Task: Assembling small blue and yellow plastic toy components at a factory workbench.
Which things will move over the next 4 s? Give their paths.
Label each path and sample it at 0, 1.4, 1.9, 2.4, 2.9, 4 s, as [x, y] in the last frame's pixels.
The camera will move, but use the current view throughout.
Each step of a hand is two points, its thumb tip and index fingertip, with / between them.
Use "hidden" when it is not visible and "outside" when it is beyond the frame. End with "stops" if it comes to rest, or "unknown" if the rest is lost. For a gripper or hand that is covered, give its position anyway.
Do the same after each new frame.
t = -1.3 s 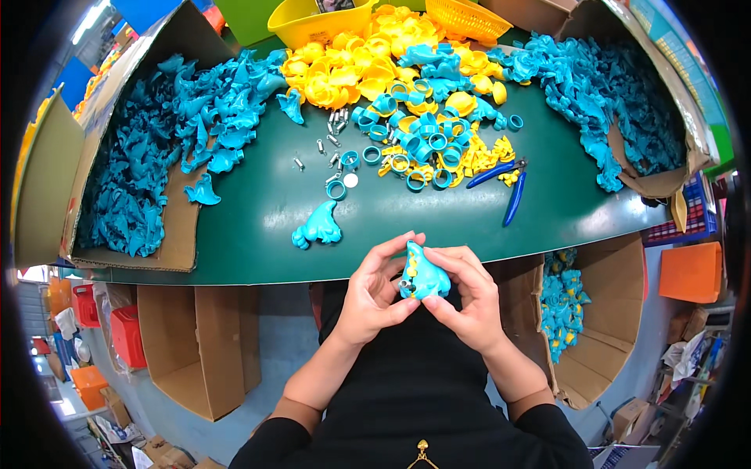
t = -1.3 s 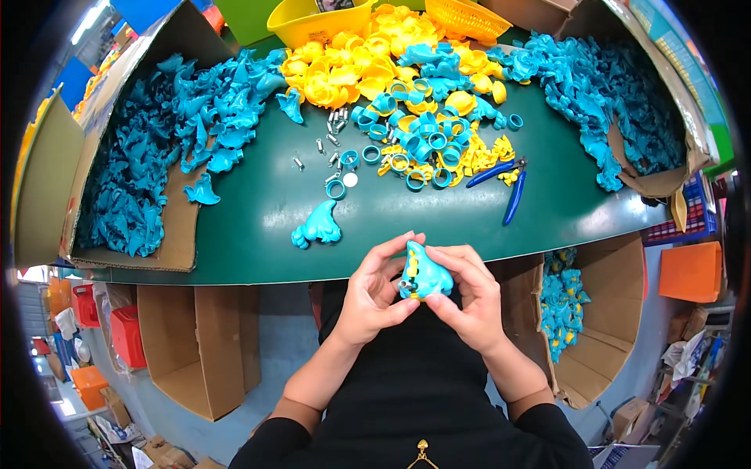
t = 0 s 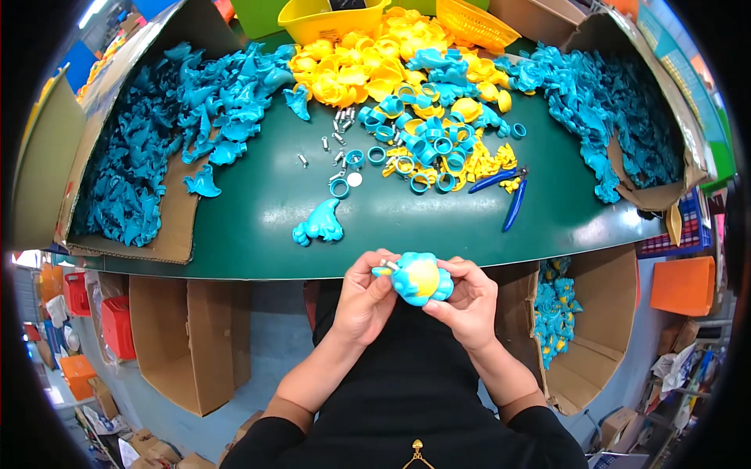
teal and yellow toy body: [417, 279] [563, 262] hidden hidden hidden hidden
teal toy shell half: [319, 224] [340, 227] [345, 228] [357, 260] [356, 262] [394, 252]
small metal pin: hidden hidden hidden [388, 239] [380, 244] [404, 230]
left hand: [379, 279]/[389, 254] [349, 223]/[334, 219] [357, 256]/[341, 231] [375, 282]/[355, 277] [375, 285]/[352, 276] [389, 277]/[388, 266]
right hand: [421, 305]/[434, 260] [554, 278]/[568, 253] [400, 194]/[395, 183] [391, 234]/[390, 233] [383, 241]/[385, 239] [426, 177]/[425, 171]

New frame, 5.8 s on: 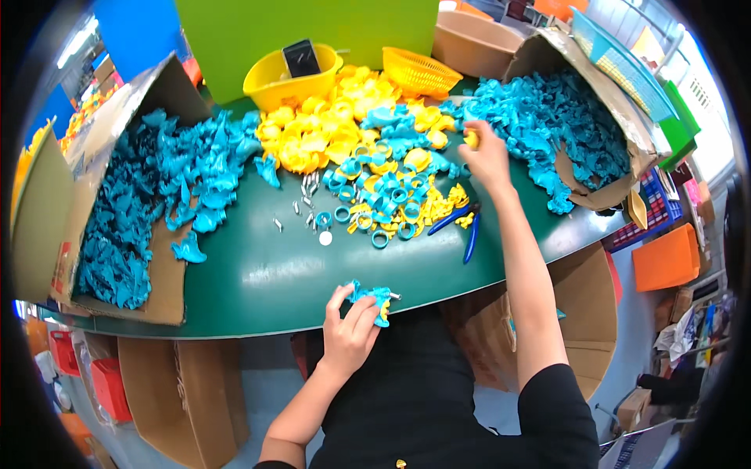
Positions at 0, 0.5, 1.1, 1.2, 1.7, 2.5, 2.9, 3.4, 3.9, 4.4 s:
teal toy shell half: [372, 301] [362, 299] [359, 299] [359, 300] [359, 298] [393, 352] [397, 336] [396, 329] [394, 307] [395, 313]
small metal pin: [394, 297] hidden hidden hidden hidden [381, 319] [368, 318] [363, 323] [394, 323] [401, 326]
small yellow ridged strip: [385, 310] [382, 314] [382, 314] [382, 315] [381, 316] [398, 335] [396, 318] [386, 312] [397, 300] [400, 304]
yellow curved belly piece: [472, 138] [370, 286] [363, 287] [363, 287] [367, 289] [374, 349] [379, 346] [383, 345] [407, 327] [405, 334]
teal toy shell half: hidden hidden hidden hidden hidden [556, 202] [516, 190] [504, 251] [427, 307] [416, 312]
left hand: [375, 317]/[374, 309] [370, 313]/[372, 315] [368, 312]/[373, 312] [367, 313]/[372, 313] [368, 315]/[372, 315] [355, 338]/[387, 325] [361, 337]/[382, 313] [371, 347]/[397, 292] [407, 338]/[392, 277] [408, 343]/[397, 278]
right hand: [463, 148]/[463, 130] [374, 288]/[365, 281] [369, 286]/[375, 282] [369, 285]/[376, 282] [377, 298]/[378, 287] [547, 210]/[556, 191] [504, 199]/[515, 177] [501, 254]/[502, 232] [426, 327]/[429, 281] [409, 333]/[413, 291]

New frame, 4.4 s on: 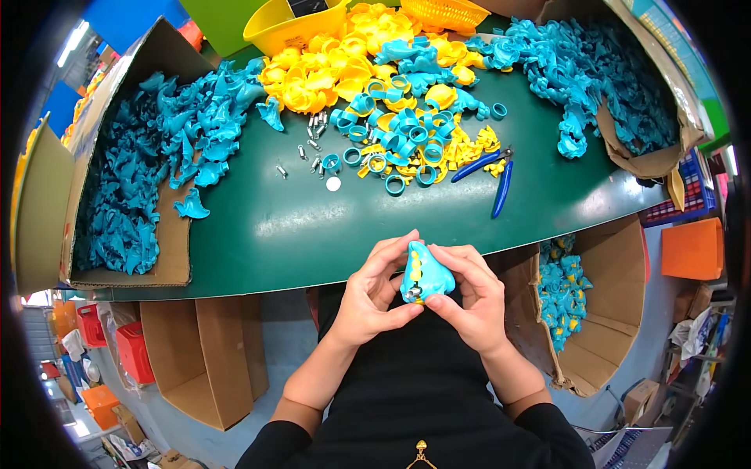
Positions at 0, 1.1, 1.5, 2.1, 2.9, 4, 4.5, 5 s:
teal toy shell half: [408, 276] [404, 259] [421, 243] [380, 243] [378, 240] hidden hidden hidden
small metal pin: [414, 291] [441, 248] [449, 234] [401, 233] [389, 229] hidden hidden hidden
small yellow ridged strip: [415, 265] [397, 256] [424, 231] [376, 234] [373, 234] hidden hidden hidden
teal toy shell half: [433, 276] [411, 245] [428, 226] [380, 229] [381, 226] hidden hidden hidden
teal toy shell half: [191, 205] [191, 205] [191, 205] [191, 205] [191, 205] [180, 196] [382, 255] [384, 263]
left hand: [420, 311]/[413, 234] [393, 264]/[391, 242] [341, 174]/[329, 154] [384, 258]/[369, 213] [373, 246]/[368, 226] [186, 197]/[187, 198] [380, 280]/[380, 265] [375, 276]/[380, 269]
right hand: [424, 300]/[431, 250] [414, 283]/[413, 239] [425, 256]/[427, 219] [391, 262]/[380, 219] [387, 242]/[376, 215] [346, 177]/[349, 166] [399, 252]/[397, 242] [396, 251]/[392, 242]

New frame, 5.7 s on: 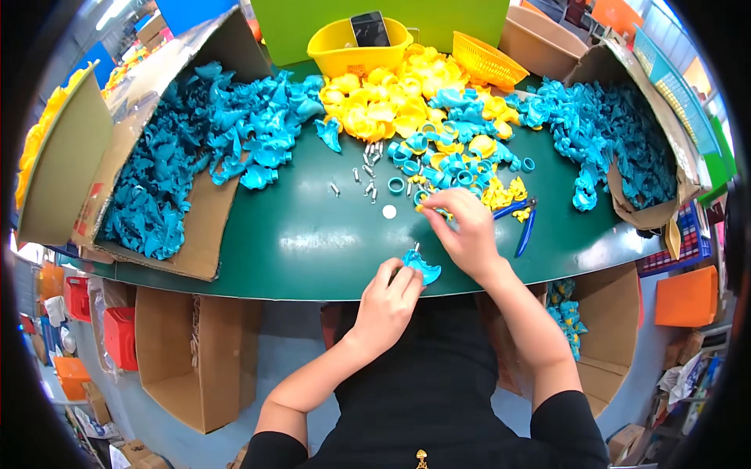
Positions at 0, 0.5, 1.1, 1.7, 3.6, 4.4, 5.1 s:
teal toy shell half: [420, 267] [415, 266] [415, 265] [404, 278] [406, 275] [429, 328] [410, 283]
small metal pin: [417, 247] [418, 248] [419, 248] [427, 272] hidden hidden [402, 248]
small yellow ridged strip: [432, 210] [425, 259] [420, 273] [415, 288] hidden [450, 330] [418, 262]
yellow curved belly piece: hidden hidden hidden [393, 133] [419, 269] [434, 306] [389, 276]
teal toy shell half: hidden hidden hidden hidden hidden [599, 200] [562, 225]
left hand: [414, 290]/[418, 275] [416, 289]/[420, 274] [414, 289]/[420, 274] [411, 291]/[397, 289] [411, 302]/[411, 301] [407, 290]/[451, 307] [382, 262]/[423, 258]
right hand: [428, 218]/[429, 212] [432, 265]/[434, 259] [433, 277]/[430, 261] [392, 139]/[391, 128] [428, 274]/[438, 270] [454, 311]/[453, 295] [576, 219]/[577, 222]

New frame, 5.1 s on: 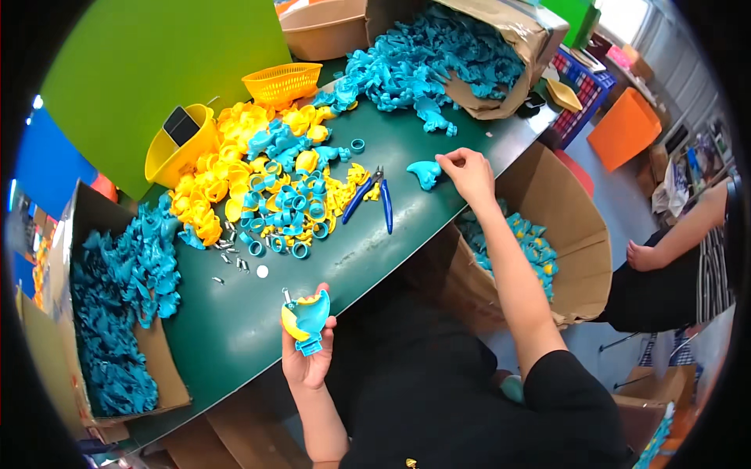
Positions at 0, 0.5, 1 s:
teal toy shell half: [311, 320] [334, 312] [316, 328]
small metal pin: [287, 297] [311, 322] [322, 349]
small yellow ridged strip: [309, 299] [319, 303] [319, 322]
yellow curved belly piece: [292, 325] [341, 329] [332, 352]
teal toy shell half: [425, 174] [379, 242] [310, 326]
left hand: [279, 317]/[311, 293] [322, 341]/[311, 283] [337, 358]/[301, 300]
right hand: [442, 156]/[448, 157] [393, 258]/[385, 211] [340, 357]/[321, 307]

